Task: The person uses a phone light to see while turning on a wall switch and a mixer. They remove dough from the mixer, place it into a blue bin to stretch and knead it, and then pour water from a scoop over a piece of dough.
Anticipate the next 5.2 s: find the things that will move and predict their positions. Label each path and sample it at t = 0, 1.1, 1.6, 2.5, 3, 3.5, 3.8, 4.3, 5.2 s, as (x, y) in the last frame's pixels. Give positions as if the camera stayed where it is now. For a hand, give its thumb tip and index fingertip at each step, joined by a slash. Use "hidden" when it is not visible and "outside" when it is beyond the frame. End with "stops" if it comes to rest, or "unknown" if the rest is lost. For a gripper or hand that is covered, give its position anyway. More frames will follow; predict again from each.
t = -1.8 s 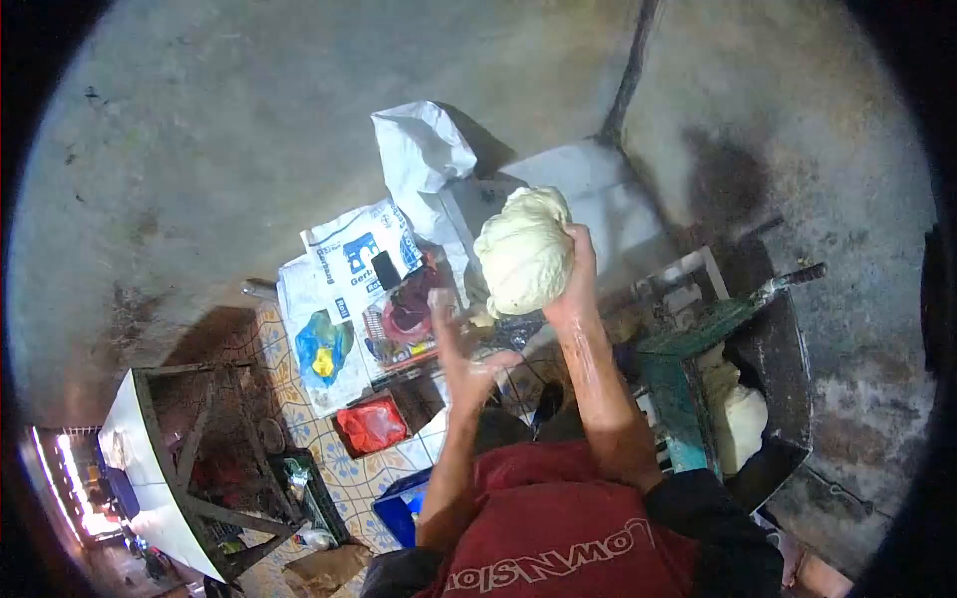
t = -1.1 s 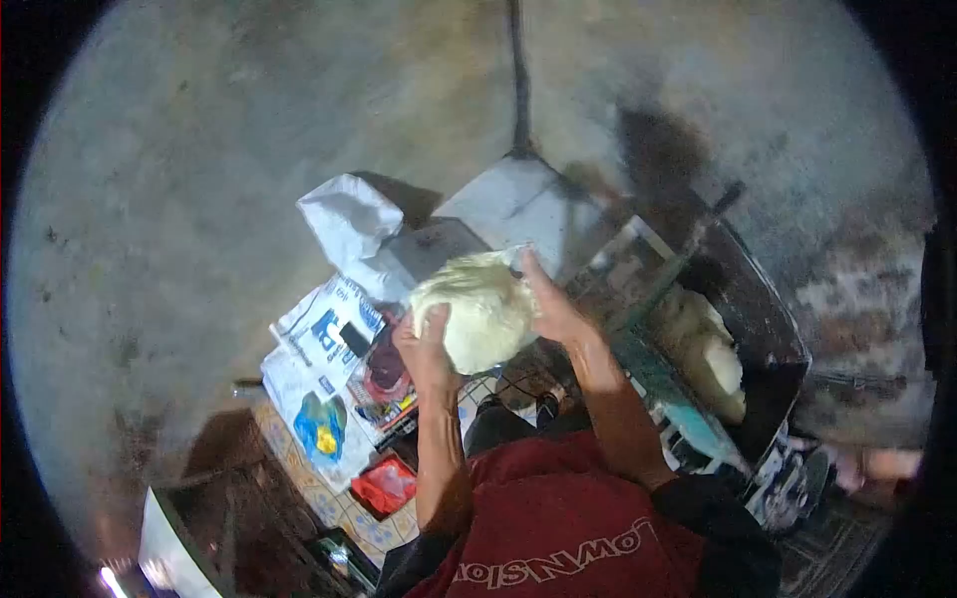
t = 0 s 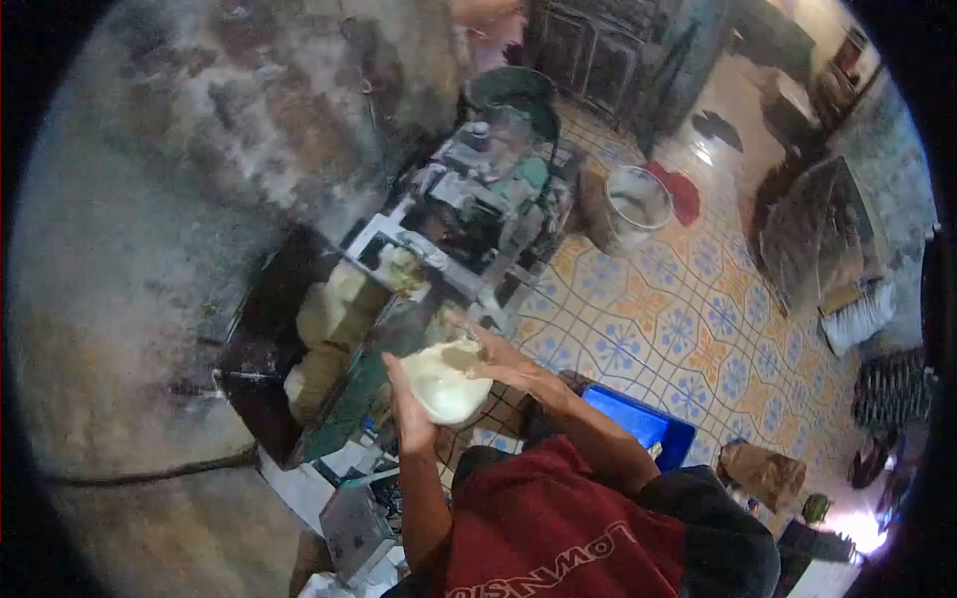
ball of pale dough: (446, 383) (718, 143) (783, 167) (787, 105) (784, 88) (776, 75) (763, 59) (752, 59) (729, 72)
left hand: (382, 358)/(427, 348) (712, 123)/(706, 134) (781, 149)/(776, 148) (783, 93)/(778, 98) (782, 93)/(772, 84) (781, 76)/(774, 70) (774, 66)/(762, 57) (757, 61)/(744, 51) (720, 65)/(710, 69)
right hand: (462, 360)/(451, 321) (727, 133)/(725, 137) (786, 156)/(773, 156) (811, 109)/(797, 103) (788, 83)/(784, 81) (781, 74)/(769, 72) (769, 61)/(761, 62) (755, 55)/(744, 54) (722, 58)/(718, 66)

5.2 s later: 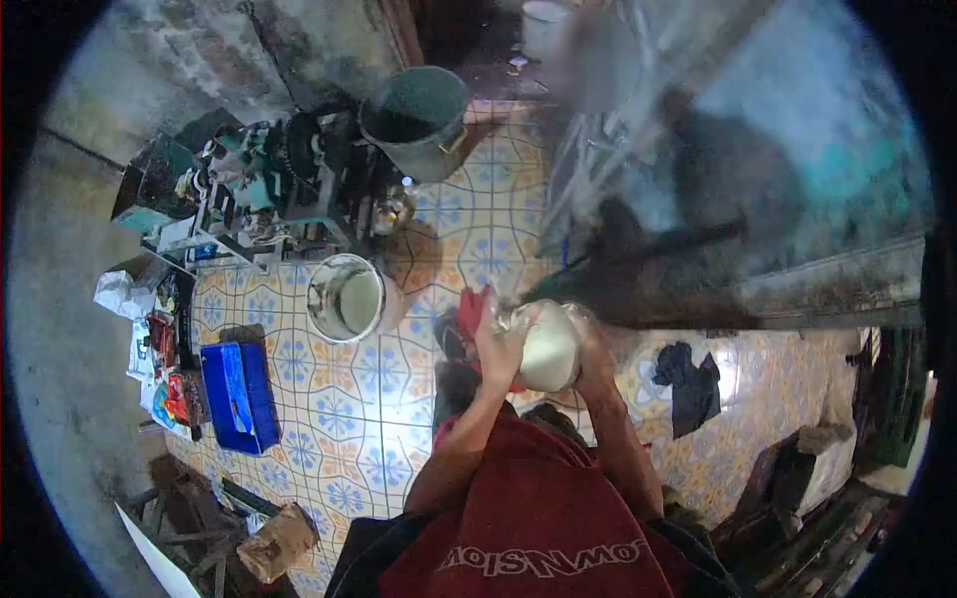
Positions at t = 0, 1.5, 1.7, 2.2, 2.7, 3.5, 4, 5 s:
ball of pale dough: (544, 345) hidden hidden hidden (415, 166) (384, 116) (390, 99) (689, 379)
blue plastic water scoop: hidden hidden (424, 164) (426, 139) (430, 156) (420, 73) (469, 75) (685, 476)
right hand: (584, 310)/(556, 310) (439, 133)/(443, 133) (444, 154)/(447, 152) (437, 142)/(438, 142) (435, 160)/(439, 161) (427, 73)/(435, 86) (468, 83)/(471, 107) (675, 492)/(659, 491)

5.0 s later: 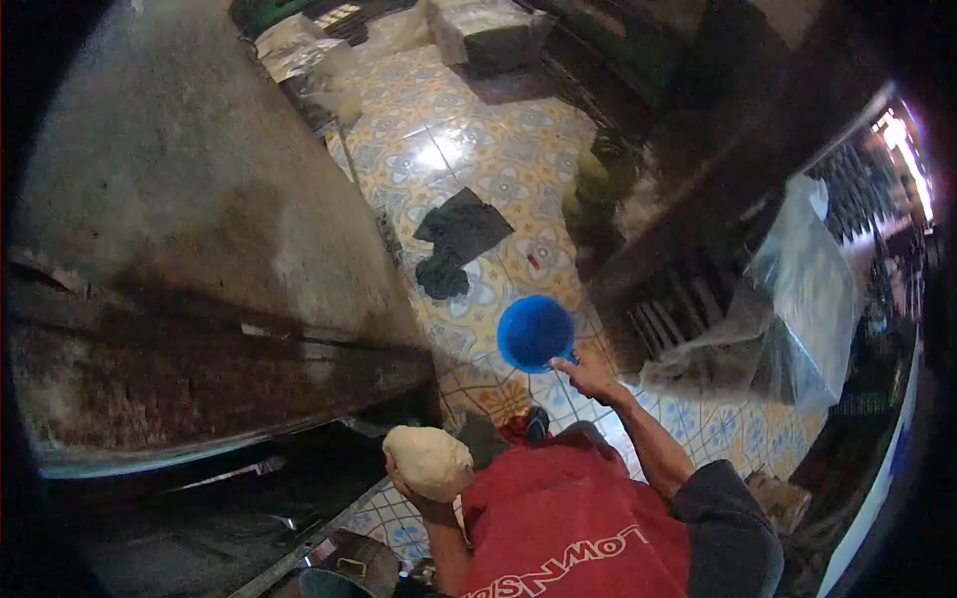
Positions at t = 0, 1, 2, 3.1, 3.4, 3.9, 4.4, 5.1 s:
ball of pale dough: (429, 462) (351, 112) (297, 105) (265, 185) (260, 202) (270, 214) (276, 210) (276, 217)
blue plastic water scoop: (535, 333) (473, 65) (272, 152) (255, 151) (248, 184) (261, 195) (283, 191) (283, 191)
left hand: (386, 461)/(407, 435) (324, 118)/(341, 114) (285, 118)/(291, 119) (259, 189)/(263, 193) (255, 208)/(255, 207) (264, 223)/(264, 221) (267, 220)/(271, 219) (269, 225)/(272, 227)
right hand: (555, 364)/(561, 371) (476, 62)/(485, 67) (278, 141)/(283, 141) (260, 134)/(256, 136) (256, 166)/(251, 168) (267, 182)/(272, 179) (275, 190)/(277, 193) (268, 212)/(274, 220)

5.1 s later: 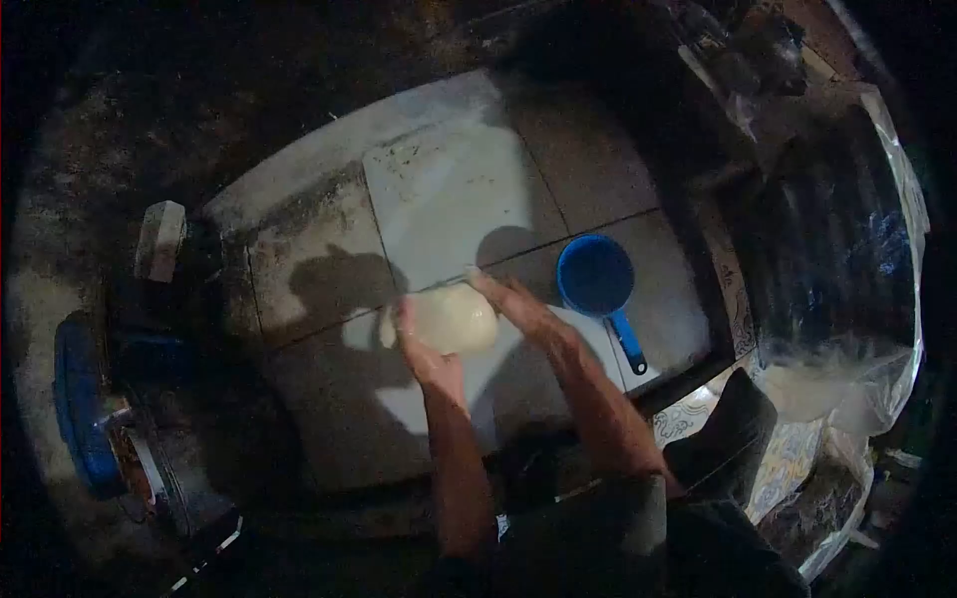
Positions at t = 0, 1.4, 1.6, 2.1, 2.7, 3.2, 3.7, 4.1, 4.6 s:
ball of pale dough: (449, 320) (505, 349) (505, 346) (512, 326) (502, 325) (462, 315) (491, 320) (466, 329) (488, 277)
blue plastic water scoop: (595, 277) (595, 277) (595, 277) (595, 277) (595, 277) (595, 277) (595, 277) (587, 269) (556, 204)
left hand: (401, 308)/(418, 298) (512, 322)/(482, 304) (460, 311)/(469, 306) (506, 306)/(497, 295) (498, 321)/(476, 300) (451, 320)/(442, 305) (449, 313)/(464, 298) (417, 317)/(438, 302) (443, 266)/(472, 244)
right hand: (476, 281)/(459, 291) (494, 314)/(493, 304) (523, 278)/(509, 262) (529, 286)/(504, 291) (514, 278)/(488, 275) (528, 278)/(491, 287) (536, 283)/(561, 263) (602, 310)/(600, 322) (611, 266)/(634, 256)

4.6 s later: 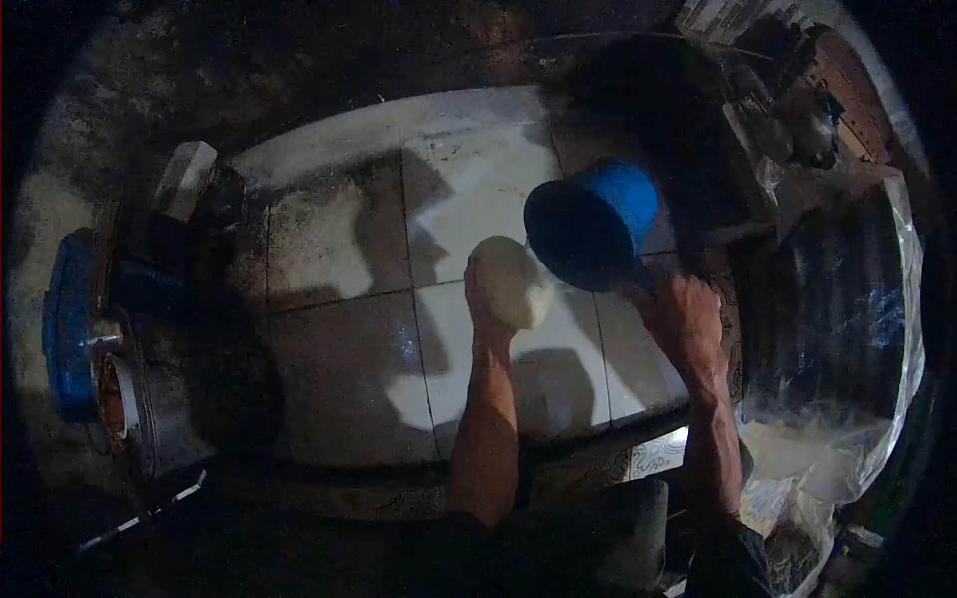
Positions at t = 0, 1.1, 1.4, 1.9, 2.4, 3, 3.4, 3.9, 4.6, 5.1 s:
ball of pale dough: (508, 283) (507, 255) (500, 247) (495, 244) (486, 263) (524, 306) (522, 304) (510, 275) (526, 329) (538, 346)
blue plastic water scoop: (591, 226) (551, 168) (546, 158) (592, 210) (640, 328) (638, 316) stops
left hand: (468, 263)/(499, 248) (476, 236)/(503, 220) (458, 236)/(487, 218) (463, 227)/(484, 218) (446, 248)/(461, 237) (520, 270)/(502, 261) (512, 250)/(507, 255) (481, 255)/(495, 246) (500, 266)/(498, 278) (540, 302)/(523, 291)
right hand: (631, 291)/(652, 286) (602, 247)/(625, 229) (601, 247)/(620, 232) (620, 279)/(632, 272) (629, 345)/(654, 335) (525, 272)/(508, 269) (541, 272)/(519, 269) (562, 256)/(535, 252) (538, 276)/(518, 275) (556, 295)/(532, 295)

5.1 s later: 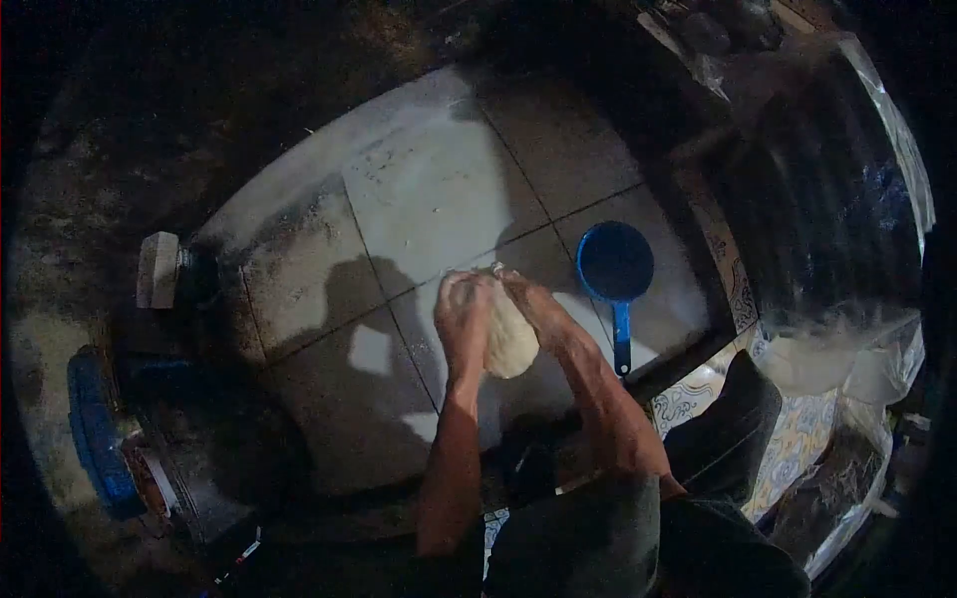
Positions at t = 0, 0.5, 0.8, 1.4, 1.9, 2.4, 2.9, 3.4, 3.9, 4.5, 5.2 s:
ball of pale dough: (502, 329) (496, 316) (469, 300) (496, 320) (496, 322) (466, 322) (472, 310) (440, 322) (415, 316) (436, 357) hidden
blue plastic water scoop: (615, 263) (615, 263) (615, 263) (615, 263) (615, 263) (615, 263) (615, 263) (615, 263) (615, 263) (615, 259) (782, 414)
left hand: (487, 284)/(471, 277) (509, 300)/(477, 281) (453, 293)/(458, 276) (463, 300)/(478, 291) (462, 271)/(448, 274) (434, 305)/(451, 285) (434, 295)/(452, 282) (393, 312)/(412, 289) (370, 328)/(371, 291) (360, 371)/(390, 324) unknown
right hand: (506, 271)/(487, 277) (499, 272)/(483, 278) (494, 269)/(498, 251) (458, 287)/(456, 270) (487, 278)/(465, 275) (458, 302)/(463, 268) (472, 263)/(462, 270) (498, 281)/(498, 269) (516, 216)/(507, 222) (612, 297)/(605, 311) (788, 478)/(792, 492)

